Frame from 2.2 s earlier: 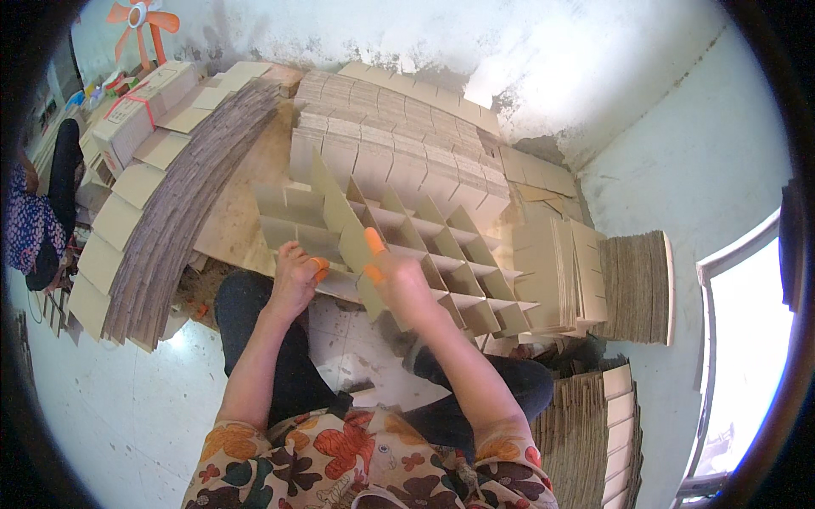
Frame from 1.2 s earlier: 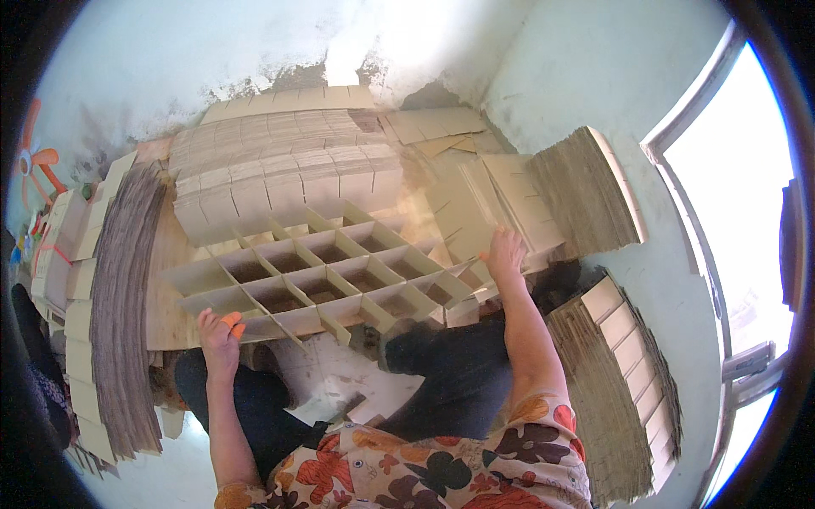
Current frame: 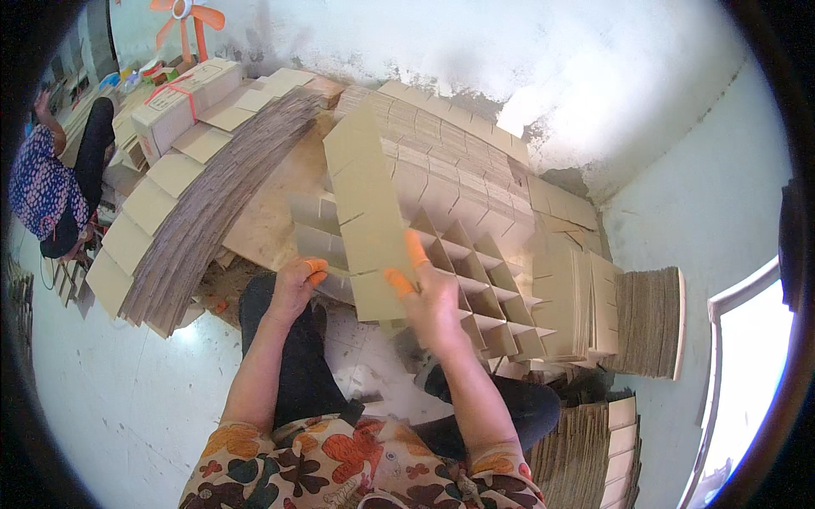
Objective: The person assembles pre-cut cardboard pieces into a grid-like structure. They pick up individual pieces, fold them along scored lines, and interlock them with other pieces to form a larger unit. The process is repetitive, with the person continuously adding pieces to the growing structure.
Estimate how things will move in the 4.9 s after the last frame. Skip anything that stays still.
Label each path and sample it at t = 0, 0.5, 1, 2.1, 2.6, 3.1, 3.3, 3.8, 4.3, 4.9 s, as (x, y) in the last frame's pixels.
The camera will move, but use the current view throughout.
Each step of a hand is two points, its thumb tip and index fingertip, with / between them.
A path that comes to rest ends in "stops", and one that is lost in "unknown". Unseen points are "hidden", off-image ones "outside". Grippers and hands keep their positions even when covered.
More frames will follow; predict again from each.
cardboard divider grid: (430, 274) (422, 265) (423, 272) (417, 267) (407, 259) (388, 262) (371, 270) (181, 137) (212, 142) (245, 135)
short slotted cardboard strip: (369, 214) (351, 220) (347, 226) (338, 247) (344, 241) hidden hidden hidden hidden hidden
left hand: (322, 279)/(323, 263) (327, 277)/(327, 268) (325, 278)/(326, 270) (329, 276)/(331, 267) (347, 284)/(361, 242) (372, 244)/(375, 241) (367, 253)/(369, 250) (158, 191)/(160, 176) (160, 182)/(162, 164) (321, 232)/(322, 221)
right hand: (395, 276)/(415, 238) (373, 267)/(381, 236) (370, 271)/(376, 235) (356, 294)/(354, 274) (456, 234)/(485, 222) (437, 286)/(449, 278) (449, 278)/(453, 267) (568, 321)/(572, 307) (574, 342)/(582, 340) (570, 323)/(576, 327)

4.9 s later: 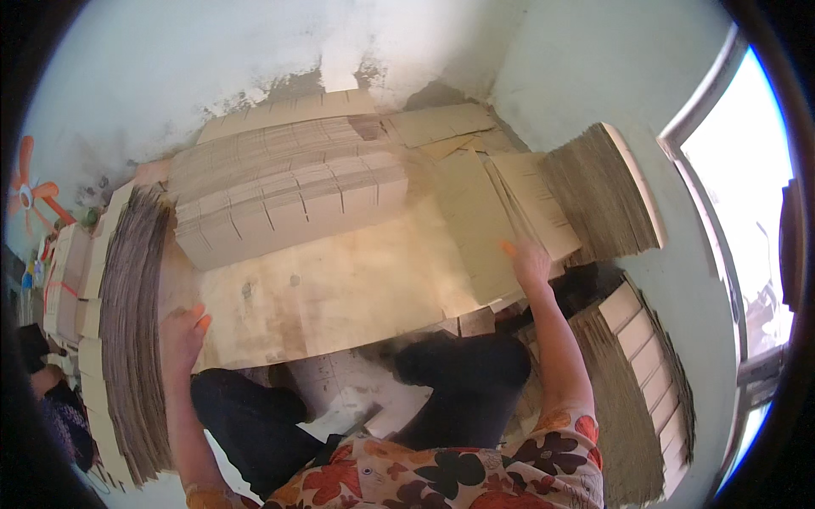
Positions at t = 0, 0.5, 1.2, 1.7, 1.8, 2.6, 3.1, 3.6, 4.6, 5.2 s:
short slotted cardboard strip: (481, 229) (455, 158) (411, 146) (393, 160) (388, 168) (396, 182) (401, 172) (389, 184) (397, 194) (393, 197)
long slotted cardboard strip: hidden (289, 220) (290, 219) (303, 249) (303, 255) (341, 263) (348, 269) (348, 278) (345, 298) (346, 299)
long slotted cardboard strip: hidden hidden hidden hidden hidden (281, 222) (282, 225) (310, 228) (344, 267) (343, 271)
left hand: (204, 325)/(198, 315) (345, 212)/(338, 190) (355, 220)/(360, 214) (368, 236)/(369, 231) (377, 243)/(378, 236) (339, 224)/(337, 195) (345, 199)/(349, 194) (360, 213)/(365, 208) (345, 198)/(343, 195) (341, 191)/(344, 186)
right hand: (507, 245)/(518, 243) (484, 211)/(495, 202) (433, 224)/(452, 194) (422, 231)/(436, 207) (418, 236)/(430, 212) (423, 252)/(427, 223) (421, 251)/(431, 214) (422, 258)/(422, 215) (431, 276)/(433, 233) (429, 281)/(428, 239)

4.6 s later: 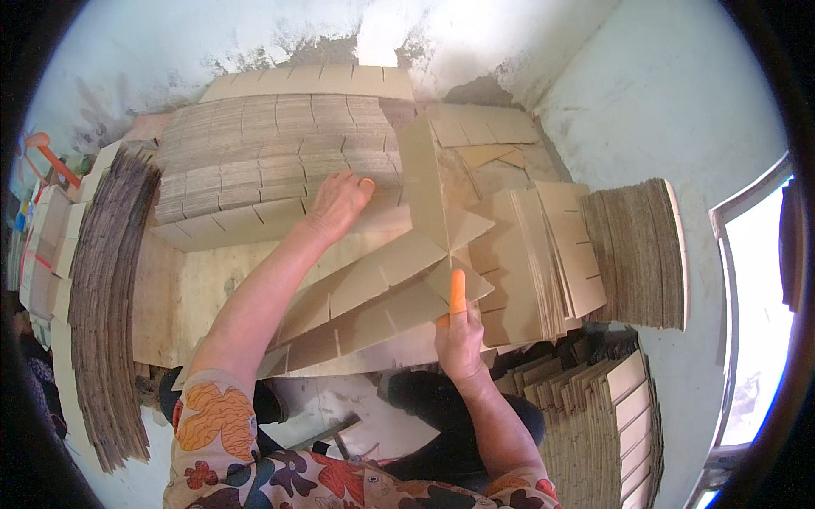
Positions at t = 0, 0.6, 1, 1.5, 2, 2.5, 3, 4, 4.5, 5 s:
short slotted cardboard strip: (427, 210) (420, 211) (423, 218) (420, 247) (402, 283) (410, 290) (408, 298) stops
long slotted cardboard strip: (344, 333) (344, 332) (342, 337) (341, 371) (337, 382) (341, 370) (348, 367) (326, 376) stops
long slotted cardboard strip: (346, 286) (344, 286) (343, 286) (337, 312) (331, 327) (320, 308) (308, 298) stops
long slotted cardboard strip: (274, 219) (275, 210) (286, 221) (274, 242) (281, 274) (285, 286) (286, 287) (270, 284) stops
bunch of short cardboard strips: hidden hidden hidden hidden hidden hidden (519, 255) (503, 251) (522, 269) (430, 296)
left hand: (361, 199)/(360, 195) (358, 191)/(363, 185) (364, 194)/(368, 190) (358, 229)/(362, 222) (352, 259)/(353, 256) (324, 286)/(321, 270) (260, 330)/(248, 292) (291, 382)/(290, 358) (284, 372)/(293, 353) (296, 368)/(295, 355)
right hand: (447, 316)/(462, 272) (443, 320)/(454, 277) (447, 324)/(454, 277) (463, 350)/(458, 302) (447, 362)/(439, 323) (452, 345)/(445, 307) (512, 306)/(541, 284) (508, 297)/(521, 283) (553, 287)/(572, 280) (511, 304)/(520, 296)

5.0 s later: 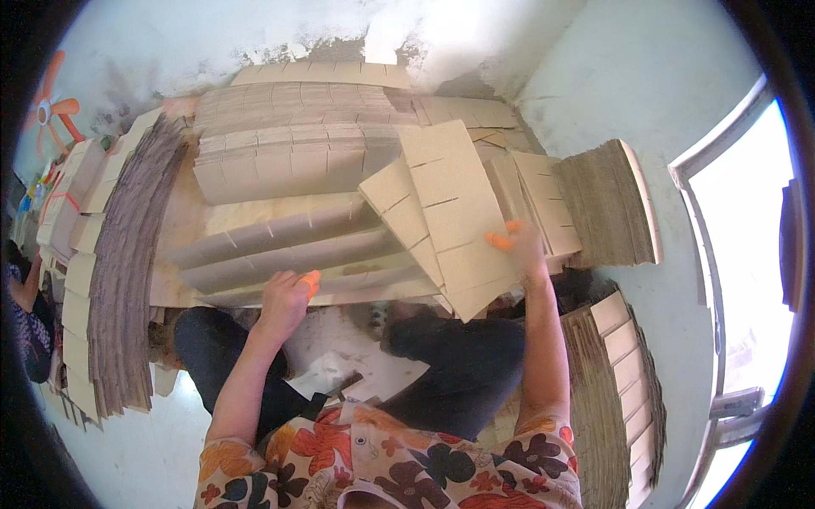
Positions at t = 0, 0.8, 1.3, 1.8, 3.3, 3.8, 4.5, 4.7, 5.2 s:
long slotted cardboard strip: (337, 288) (333, 286) (331, 287) (326, 287) (326, 287) (319, 288) stops
long slotted cardboard strip: (318, 255) (318, 255) (318, 255) (311, 257) (311, 254) (302, 252) stops
bunch of short cardboard strips: (427, 229) (409, 240) stops
short slotted cardboard strip: (461, 216) (395, 205) (388, 221) (381, 228) (355, 249) stops
short slotted cardboard strip: hidden hidden hidden hidden (463, 200) (363, 216) (343, 230) (345, 232) (335, 245)
left hand: (313, 289)/(314, 275) (354, 288)/(355, 267) (353, 285)/(358, 276) (344, 245)/(344, 237) (318, 267)/(307, 240) (337, 289)/(335, 281) (332, 285)/(334, 282) (330, 283)/(331, 283) (335, 284)/(332, 273)
right hand: (493, 235)/(502, 231) (447, 249)/(449, 210) (432, 252)/(426, 218) (422, 272)/(414, 233) (497, 208)/(499, 205) (389, 221)/(393, 194) (355, 235)/(356, 229) (363, 234)/(361, 233) (396, 212)/(406, 196)

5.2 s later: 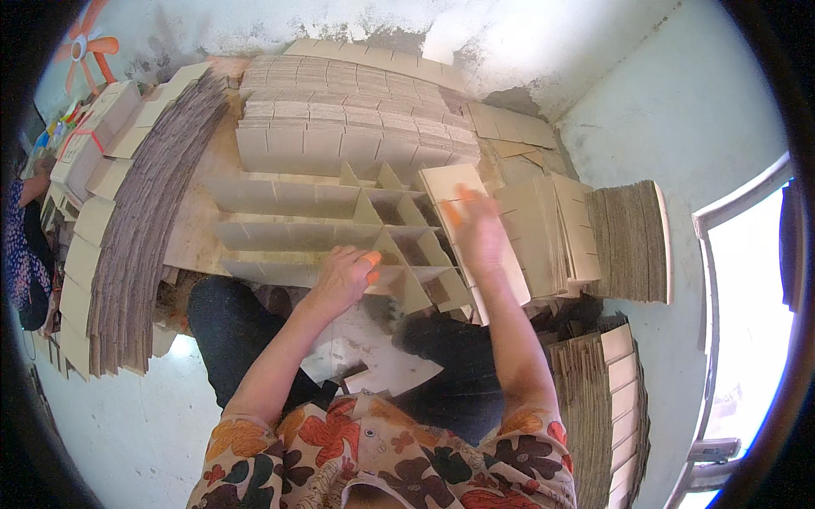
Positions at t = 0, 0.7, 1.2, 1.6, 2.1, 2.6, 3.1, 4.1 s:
long slotted cardboard strip: (354, 274) (360, 277) (344, 278) (339, 280) (338, 278) (337, 276) (345, 277) (348, 280)
short slotted cardboard strip: (474, 235) (513, 229) (391, 209) (368, 214) (352, 222) (346, 222) (342, 240) (349, 243)
left hand: (374, 273)/(374, 262) (356, 276)/(354, 254) (324, 274)/(325, 267) (323, 274)/(322, 274) (322, 276)/(325, 271) (323, 270)/(325, 265) (326, 269)/(327, 262) (302, 277)/(298, 253)
right hand: (447, 214)/(460, 201) (539, 221)/(540, 225) (406, 201)/(419, 169) (377, 191)/(378, 163) (354, 213)/(353, 199) (359, 229)/(361, 189) (363, 279)/(369, 272) (540, 207)/(546, 203)

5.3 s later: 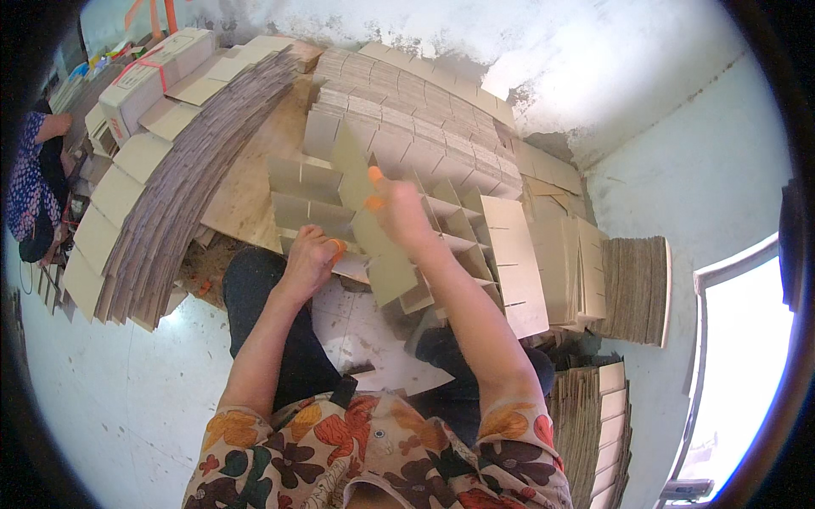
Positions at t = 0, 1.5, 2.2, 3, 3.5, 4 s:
long slotted cardboard strip: (376, 274) (401, 274) (367, 265) (367, 273) (376, 274) (381, 269)
long slotted cardboard strip: (363, 229) (363, 229) (363, 229) (363, 229) (363, 229) (389, 236)
long slotted cardboard strip: (341, 186) (341, 186) (341, 186) (341, 186) (341, 186) (382, 204)
short slotted cardboard strip: (372, 216) (361, 232) (361, 232) hidden hidden hidden
short slotted cardboard strip: (514, 265) (529, 267) (457, 207) (318, 202) (315, 215) (325, 212)
left hand: (334, 256)/(341, 248) (353, 267)/(363, 229) (306, 247)/(306, 225) (312, 246)/(312, 237) (310, 246)/(312, 235) (326, 271)/(347, 224)
right hand: (370, 200)/(373, 181) (535, 269)/(542, 275) (472, 205)/(488, 178) (325, 194)/(329, 170) (317, 220)/(322, 212) (467, 221)/(493, 198)

